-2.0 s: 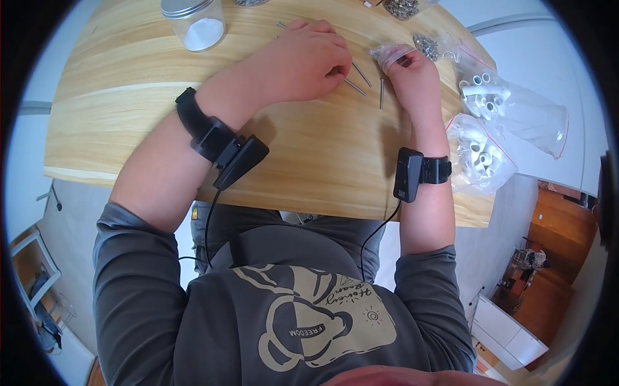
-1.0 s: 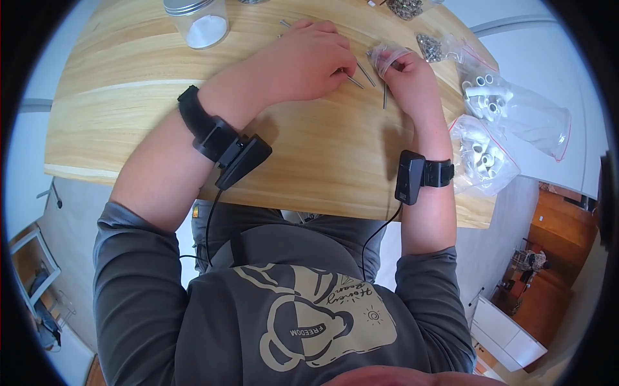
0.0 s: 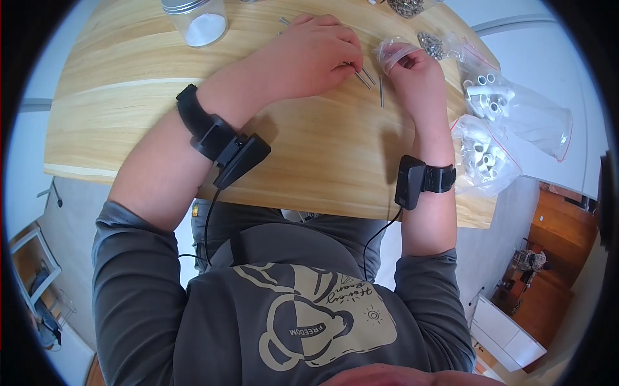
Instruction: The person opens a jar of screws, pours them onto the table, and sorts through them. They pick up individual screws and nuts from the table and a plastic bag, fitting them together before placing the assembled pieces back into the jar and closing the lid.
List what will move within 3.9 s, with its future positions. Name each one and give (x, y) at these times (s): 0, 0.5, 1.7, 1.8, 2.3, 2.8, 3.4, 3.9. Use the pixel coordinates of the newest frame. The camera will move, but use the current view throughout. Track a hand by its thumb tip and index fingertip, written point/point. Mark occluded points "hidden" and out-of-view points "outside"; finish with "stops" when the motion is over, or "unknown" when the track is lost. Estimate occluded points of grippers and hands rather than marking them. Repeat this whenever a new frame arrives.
small clear zip bag of nuts: (394, 52) (390, 52) (378, 36) stops
long steel screw: (362, 79) (367, 79) (369, 41) (370, 36) (372, 40) (371, 40) (377, 44) (378, 29)
small steel nut: hidden hidden (384, 47) (384, 41) (382, 44) (383, 44) (390, 50) (393, 34)
left hand: (348, 67)/(351, 66) (353, 68)/(358, 67) (350, 38)/(352, 33) (353, 34)/(353, 29) (357, 36)/(358, 34) (358, 40)/(360, 36) (359, 39)/(361, 34) (357, 30)/(361, 23)
right hand: (384, 58)/(385, 52) (385, 52)/(380, 47) (395, 46)/(394, 34) (393, 46)/(391, 34) (380, 50)/(381, 38) (383, 49)/(385, 41) (389, 46)/(378, 54) (405, 45)/(388, 33)

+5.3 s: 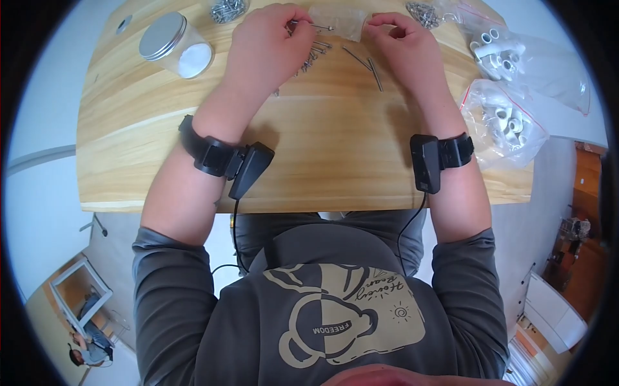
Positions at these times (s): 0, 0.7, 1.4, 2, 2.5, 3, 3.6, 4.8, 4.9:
small clear zip bag of nuts: (339, 21) (351, 15) (363, 12) (365, 22) (362, 29) (374, 18) (332, 14) (341, 21) (341, 21)
long steel screw: (321, 27) (327, 42) hidden hidden hidden hidden hidden hidden hidden
long steel screw: (356, 58) (356, 58) (356, 58) (356, 58) (356, 58) (356, 58) (356, 58) (348, 41) (347, 40)
left hand: (308, 27)/(306, 21) (302, 25)/(300, 16) (324, 23)/(320, 9) (329, 36)/(328, 21) (331, 36)/(330, 27) (323, 30)/(327, 21) (301, 22)/(295, 21) (330, 45)/(337, 37) (328, 40)/(334, 31)
right hand: (371, 26)/(371, 22) (375, 27)/(369, 22) (378, 26)/(364, 14) (366, 30)/(350, 26) (356, 37)/(348, 28) (374, 27)/(371, 20) (391, 29)/(389, 23) (356, 45)/(356, 39) (360, 37)/(358, 29)

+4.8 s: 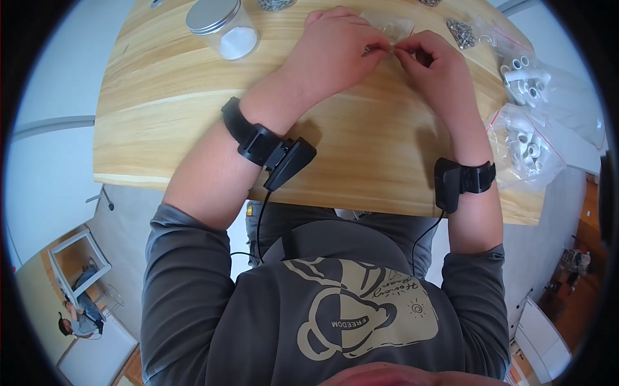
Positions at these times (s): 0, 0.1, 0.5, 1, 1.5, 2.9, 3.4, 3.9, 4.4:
long steel screw: (395, 49) (394, 48) (395, 33) (397, 33) (397, 30) (406, 33) (400, 24) (395, 48) (389, 65)
small steel nut: hidden hidden (409, 40) (410, 39) (412, 37) (423, 37) (415, 28) (407, 55) (397, 71)
left hand: (382, 51)/(390, 45) (381, 46)/(387, 38) (380, 29)/(377, 24) (379, 27)/(376, 21) (377, 26)/(375, 19) (383, 33)/(384, 27) (376, 26)/(378, 20) (377, 40)/(381, 34) (373, 55)/(376, 52)
right hand: (402, 55)/(403, 48) (406, 48)/(405, 39) (408, 45)/(406, 36) (406, 44)/(408, 37) (408, 43)/(408, 34) (422, 35)/(409, 41) (439, 30)/(418, 26) (406, 42)/(413, 41) (412, 42)/(417, 40)

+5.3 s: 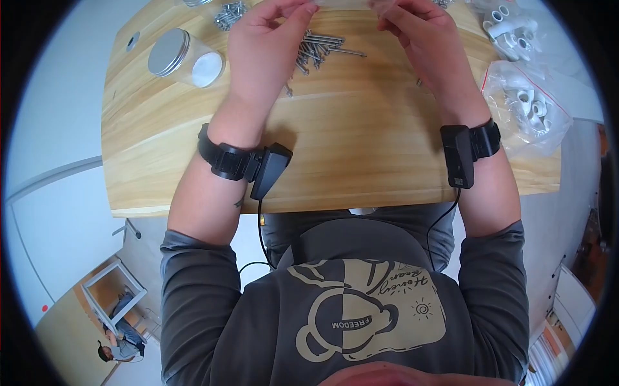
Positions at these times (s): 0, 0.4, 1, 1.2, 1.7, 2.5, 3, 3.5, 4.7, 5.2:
small clear zip bag of nuts: (346, 5) (352, 14) (364, 16) (364, 17) (369, 6) (369, 17) (369, 11) (363, 18) (353, 29) (298, 17)
long steel screw: (419, 82) (419, 82) hidden hidden hidden hidden hidden hidden (415, 77) (393, 72)
left hand: (309, 10)/(314, 4) (317, 20)/(319, 14) (328, 27)/(329, 21) (334, 29)/(333, 26) (328, 24)/(326, 21) (338, 31)/(336, 25) (336, 27)/(333, 15) (339, 30)/(338, 21) (336, 29)/(329, 19) (357, 51)/(357, 45)
right hand: (382, 10)/(367, 9) (377, 16)/(366, 22) (365, 22)/(354, 21) (365, 25)/(352, 25) (373, 16)/(360, 8) (361, 26)/(350, 16) (366, 18)/(356, 19) (359, 26)/(352, 20) (416, 59)/(418, 56) (380, 54)/(383, 48)

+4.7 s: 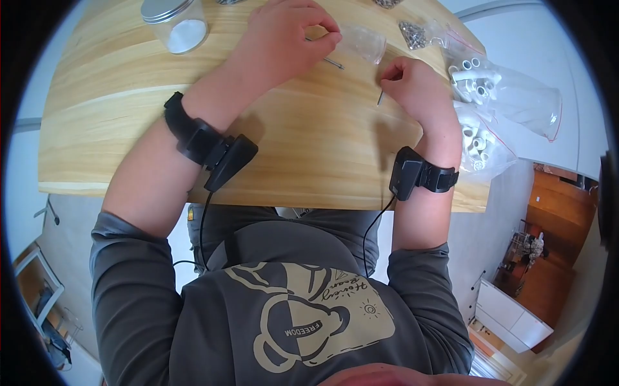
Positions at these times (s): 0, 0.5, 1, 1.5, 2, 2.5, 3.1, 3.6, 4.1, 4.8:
small clear zip bag of nuts: (361, 43) (328, 15) (328, 15) (328, 15) (328, 15) (328, 15) (328, 15) (328, 15) (328, 15) (343, 28)
long steel screw: (380, 97) (366, 88) (344, 76) (344, 31) (341, 36) (335, 41) (339, 34) (339, 34) (334, 35) (342, 73)
small steel nut: hidden hidden hidden (355, 30) (354, 39) (353, 42) (354, 35) (353, 35) (349, 38) (326, 75)
left hand: (335, 38)/(334, 27) (348, 63)/(350, 57) (335, 75)/(350, 70) (341, 42)/(341, 36) (343, 46)/(344, 40) (342, 53)/(340, 47) (340, 47)/(338, 41) (336, 42)/(334, 38) (335, 47)/(332, 42) (313, 77)/(318, 68)
right hand: (386, 83)/(387, 81) (357, 70)/(361, 66) (354, 48)/(349, 42) (366, 39)/(363, 28) (360, 45)/(356, 32) (355, 46)/(357, 38) (380, 34)/(364, 32) (376, 36)/(360, 35) (384, 28)/(360, 39) (372, 31)/(358, 50)

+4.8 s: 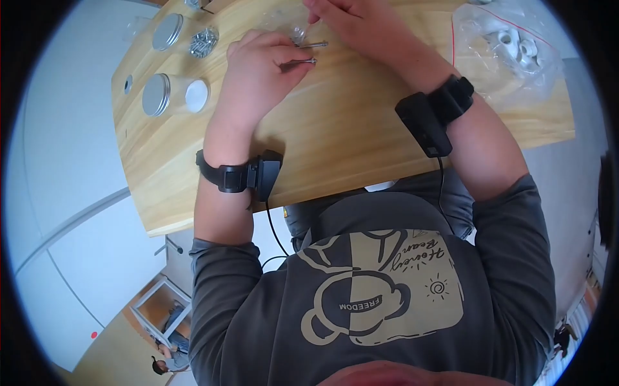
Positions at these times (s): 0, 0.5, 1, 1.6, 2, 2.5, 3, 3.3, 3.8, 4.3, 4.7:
small clear zip bag of nuts: (287, 19) (291, 14) (317, 15) (296, 13) (290, 13) stops
long steel screw: (301, 62) (317, 63) (317, 63) hidden hidden hidden hidden hidden hidden hidden hidden
clear plastic jar: (183, 96) (183, 96) (183, 96) (206, 98) (195, 140) (180, 177) (174, 161) (171, 165) (175, 148) (171, 155) (173, 152)
silver metal jar lid: (156, 95) (156, 95) (156, 95) (188, 70) (189, 106) (224, 109) (228, 112) stops
bunch of screws with nuts: (294, 39) (294, 39) (294, 39) (294, 39) (294, 39) (294, 39) (294, 39) (283, 45) (284, 33) (280, 30) (276, 27)
left hand: (307, 67)/(306, 58) (296, 45)/(294, 35) (160, 77)/(127, 75) (205, 71)/(187, 61) (225, 131)/(185, 91) (189, 166)/(167, 137) (188, 149)/(155, 137) (187, 150)/(150, 142) (199, 148)/(158, 135) stops
right hand: (310, 2)/(325, 22) (317, 2)/(328, 21) outside/(339, 11) (300, 8)/(309, 18) (184, 142)/(189, 88) (223, 137)/(213, 107) (227, 135)/(203, 107) (256, 100)/(242, 56) (250, 71)/(261, 37) (247, 63)/(255, 39) (246, 59)/(253, 42)

